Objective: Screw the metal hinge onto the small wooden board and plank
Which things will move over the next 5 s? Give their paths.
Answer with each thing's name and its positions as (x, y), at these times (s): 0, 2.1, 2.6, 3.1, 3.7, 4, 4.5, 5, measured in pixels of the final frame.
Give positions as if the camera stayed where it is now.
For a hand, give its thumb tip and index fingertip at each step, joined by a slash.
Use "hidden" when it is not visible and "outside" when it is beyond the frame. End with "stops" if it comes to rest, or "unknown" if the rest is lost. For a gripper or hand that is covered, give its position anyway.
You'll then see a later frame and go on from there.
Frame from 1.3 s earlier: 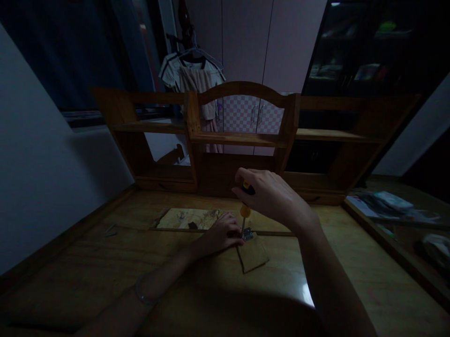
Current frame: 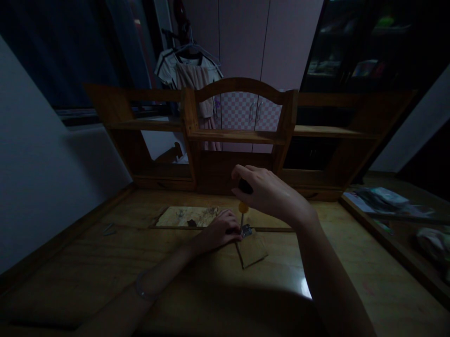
yellow and black screwdriver: (244, 205) hidden (312, 189) (282, 211) (276, 216) (271, 213) (250, 210) (253, 212)
left hand: (244, 241)/(241, 236) (191, 216)/(192, 210) (253, 240)/(251, 238) (251, 244)/(250, 238) (252, 245)/(251, 240) (252, 244)/(251, 239) (254, 247)/(247, 240) (253, 247)/(248, 240)

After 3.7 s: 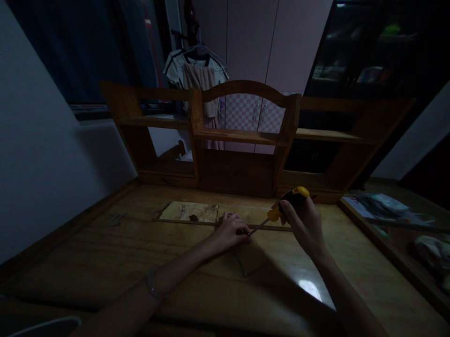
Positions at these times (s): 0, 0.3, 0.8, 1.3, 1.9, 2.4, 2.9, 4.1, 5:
yellow and black screwdriver: (276, 213) (271, 210) (251, 205) (254, 207) (255, 210) (257, 208) (255, 204) (257, 197) (283, 189)
right hand: (283, 203)/(288, 201) (274, 200)/(279, 196) (245, 189)/(245, 188) (255, 196)/(248, 182) (249, 197)/(252, 193) (255, 186)/(257, 188) (251, 182)/(250, 179) (258, 182)/(253, 173) (289, 169)/(283, 161)

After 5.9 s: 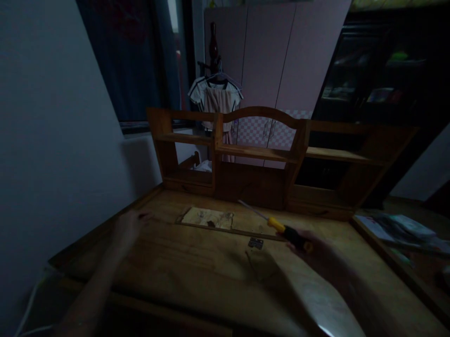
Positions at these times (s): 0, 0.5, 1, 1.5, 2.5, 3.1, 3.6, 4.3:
yellow and black screwdriver: (277, 226) (211, 255) (177, 257) (172, 250) stops
small wooden board: (262, 265) (262, 265) (262, 265) (259, 262) (292, 243) (281, 224) (145, 242) (142, 247)
metal hinge: (256, 243) (256, 243) (256, 243) (256, 243) hidden (247, 259) (200, 248) (129, 232)
left hand: (158, 212)/(156, 211) (166, 213)/(164, 212) (181, 240)/(180, 231) unknown
right hand: (298, 229)/(290, 229) (210, 276)/(209, 260) (177, 271)/(179, 247) (249, 259)/(253, 243) (298, 230)/(286, 230) (286, 209)/(280, 209) (135, 240)/(145, 231) (232, 229)/(233, 206)

